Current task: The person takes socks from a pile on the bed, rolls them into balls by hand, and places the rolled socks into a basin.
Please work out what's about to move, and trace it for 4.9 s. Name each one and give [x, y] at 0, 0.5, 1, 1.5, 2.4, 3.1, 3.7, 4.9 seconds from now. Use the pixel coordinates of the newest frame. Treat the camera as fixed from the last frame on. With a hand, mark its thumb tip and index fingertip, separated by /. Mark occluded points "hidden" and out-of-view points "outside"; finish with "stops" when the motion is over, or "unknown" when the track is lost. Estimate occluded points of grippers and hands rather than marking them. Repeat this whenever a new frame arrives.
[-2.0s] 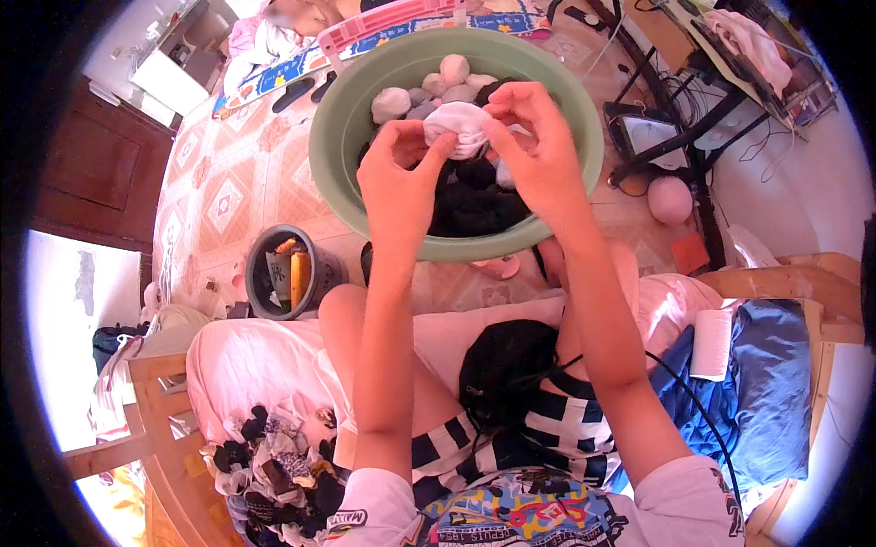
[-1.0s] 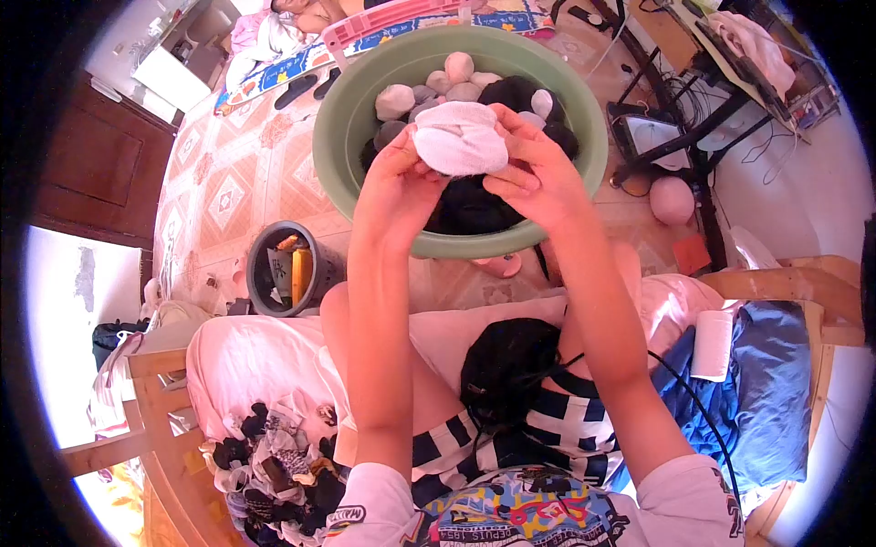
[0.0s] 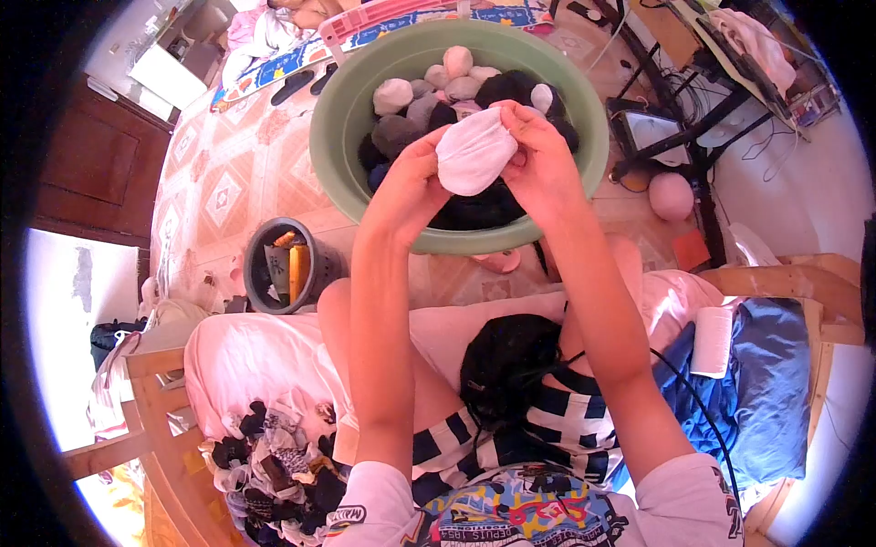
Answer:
white sock pair with black markings: [474, 150] [460, 140] [454, 127] [458, 124] [467, 148] [461, 142] [464, 131] [467, 130]
left hand: [459, 146]/[476, 120] [423, 115]/[449, 110] [440, 117]/[446, 97] [453, 149]/[442, 85] [463, 143]/[469, 118] [457, 144]/[456, 128] [459, 146]/[456, 113] [461, 134]/[458, 131]
right hand: [511, 108]/[497, 111] [500, 110]/[488, 114] [480, 127]/[474, 114] [477, 131]/[461, 113] [485, 141]/[474, 125] [487, 141]/[467, 122] [480, 124]/[465, 129] [477, 130]/[477, 120]

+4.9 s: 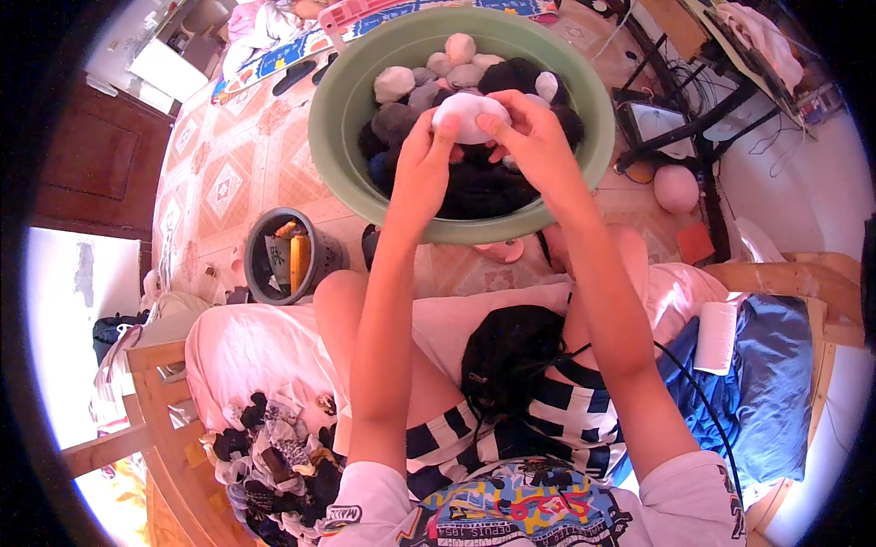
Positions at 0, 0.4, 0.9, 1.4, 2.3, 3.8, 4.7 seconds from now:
white sock pair with black markings: [469, 118] [473, 131] [477, 119] [477, 146] [469, 162] stops
dark patterned sock pair: [256, 492] [256, 492] [256, 492] [256, 492] [256, 492] [256, 490] [396, 447]
left hand: [463, 121]/[459, 118] [467, 122]/[458, 127] [443, 119]/[439, 119] [397, 115]/[409, 126] [415, 391]/[418, 398] [271, 481]/[242, 487] [350, 435]/[385, 413]
right hand: [479, 116]/[479, 107] [476, 128]/[480, 110] [486, 128]/[490, 103] [482, 150]/[477, 126] [499, 351]/[500, 365] [498, 377]/[503, 391] [480, 432]/[472, 417]

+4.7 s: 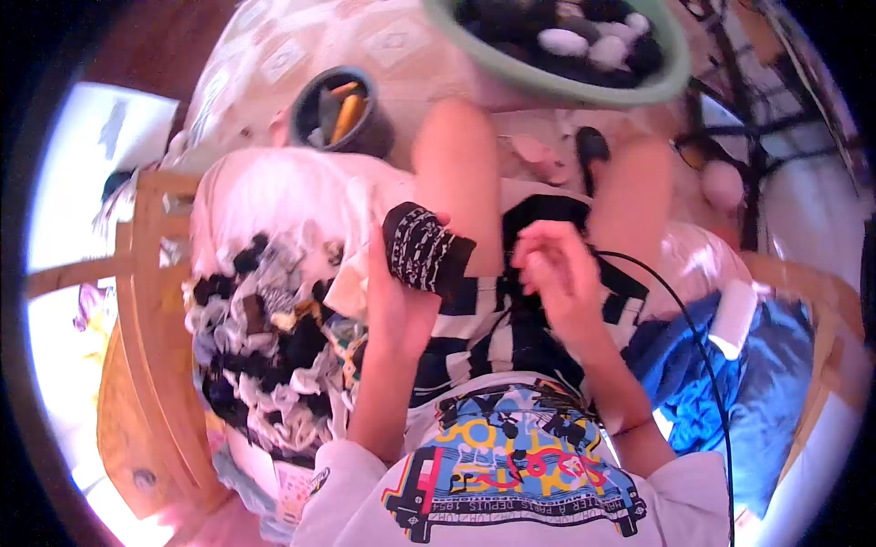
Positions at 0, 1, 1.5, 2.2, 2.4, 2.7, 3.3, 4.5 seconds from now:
dark patterned sock pair: [426, 250] [531, 229] [527, 246] [515, 248] [496, 237] [519, 239] [551, 225] [560, 234]
left hand: [373, 227]/[425, 210] [526, 255]/[513, 208] [490, 221]/[507, 230] [495, 216]/[517, 216] [467, 207]/[490, 205] [467, 203]/[493, 205] [399, 192]/[406, 176] [559, 268]/[553, 242]
right hand: [528, 262]/[525, 238] [548, 253]/[545, 241] [557, 244]/[544, 246] [560, 227]/[554, 223] [537, 267]/[556, 237] [558, 252]/[553, 232] [680, 257]/[664, 228] [562, 261]/[573, 251]

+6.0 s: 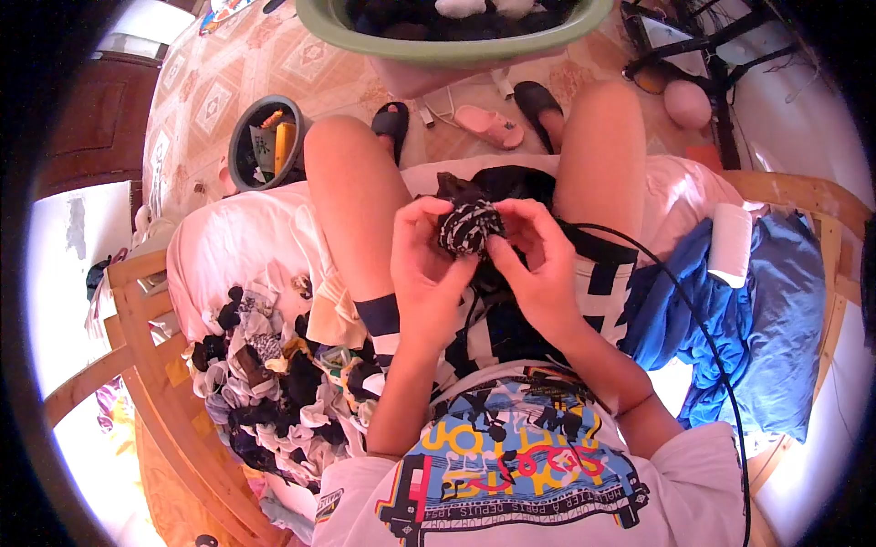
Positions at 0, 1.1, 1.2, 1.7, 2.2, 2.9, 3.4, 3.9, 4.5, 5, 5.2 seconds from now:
dark patterned sock pair: [468, 222] [472, 220] [471, 218] [472, 226] [476, 233] [463, 231] [460, 220] [469, 224] [467, 244] [459, 234] [464, 248]
left hand: [477, 252]/[442, 199] [456, 230]/[448, 210] [446, 224]/[434, 207] [436, 222]/[446, 212] [434, 221]/[459, 208] [493, 253]/[451, 204] [460, 235]/[426, 210] [443, 225]/[422, 192] [430, 222]/[457, 206] [435, 218]/[433, 213] [442, 223]/[444, 216]
right hand: [486, 242]/[495, 207] [504, 224]/[496, 218] [509, 223]/[500, 216] [509, 218]/[501, 209] [522, 214]/[510, 207] [495, 232]/[492, 213] [493, 234]/[487, 215] [509, 215]/[495, 209] [501, 217]/[488, 210] [475, 254]/[484, 210] [479, 258]/[481, 218]

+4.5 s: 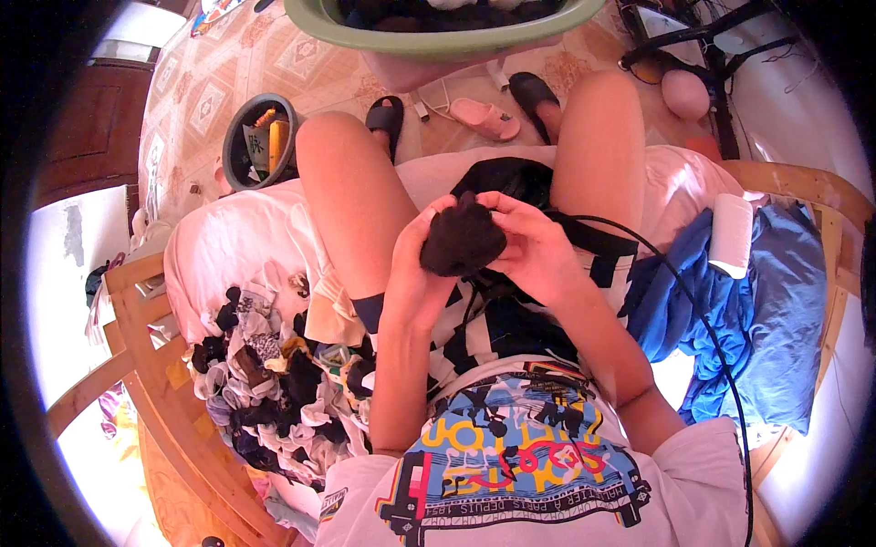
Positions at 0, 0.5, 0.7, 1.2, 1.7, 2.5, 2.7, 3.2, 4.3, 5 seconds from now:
dark patterned sock pair: [463, 238] [455, 229] [460, 243] [479, 222] [468, 218] [473, 220] [473, 219] [489, 204] [476, 208] [479, 206]
left hand: [424, 217]/[452, 199] [429, 212]/[428, 207] [436, 217]/[439, 210] [471, 227]/[439, 195] [466, 229]/[442, 200] [450, 214]/[443, 190] [435, 205]/[449, 183] [475, 225]/[463, 180] [473, 232]/[454, 186] [470, 224]/[452, 190]
right hand: [498, 210]/[484, 203] [472, 249]/[480, 204] [476, 253]/[477, 211] [494, 225]/[507, 195] [490, 240]/[494, 197] [500, 212]/[511, 194] [509, 207]/[513, 196] [530, 194]/[523, 178] [498, 222]/[506, 189] [509, 213]/[512, 180]

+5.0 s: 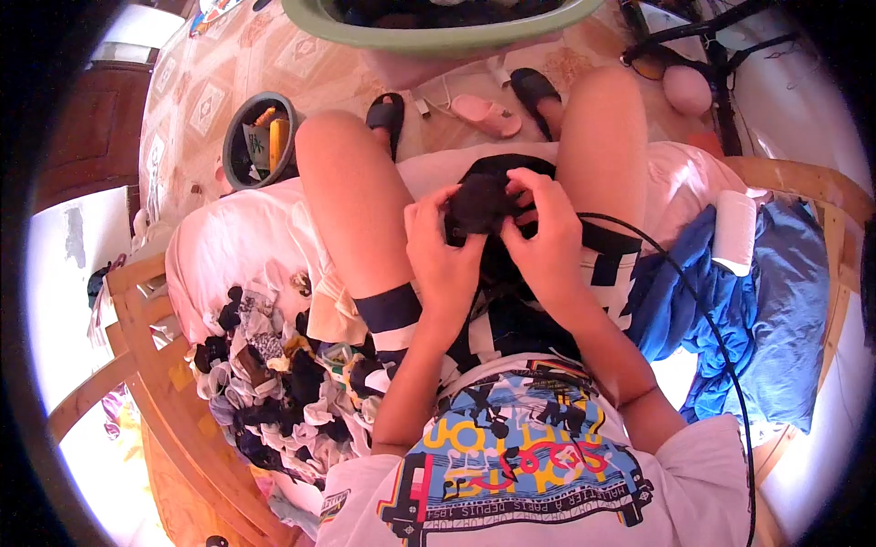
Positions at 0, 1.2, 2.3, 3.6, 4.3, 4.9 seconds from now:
dark patterned sock pair: [480, 204] [488, 195] [472, 198] [491, 212] [467, 186] outside
left hand: [471, 222]/[453, 188] [452, 200]/[462, 179] [441, 208]/[438, 196] [454, 212]/[467, 198] [469, 213]/[453, 185] [449, 190]/[462, 190]
right hand: [511, 211]/[514, 178] [524, 186]/[523, 168] [498, 211]/[498, 182] [510, 200]/[521, 180] [473, 214]/[478, 167] outside

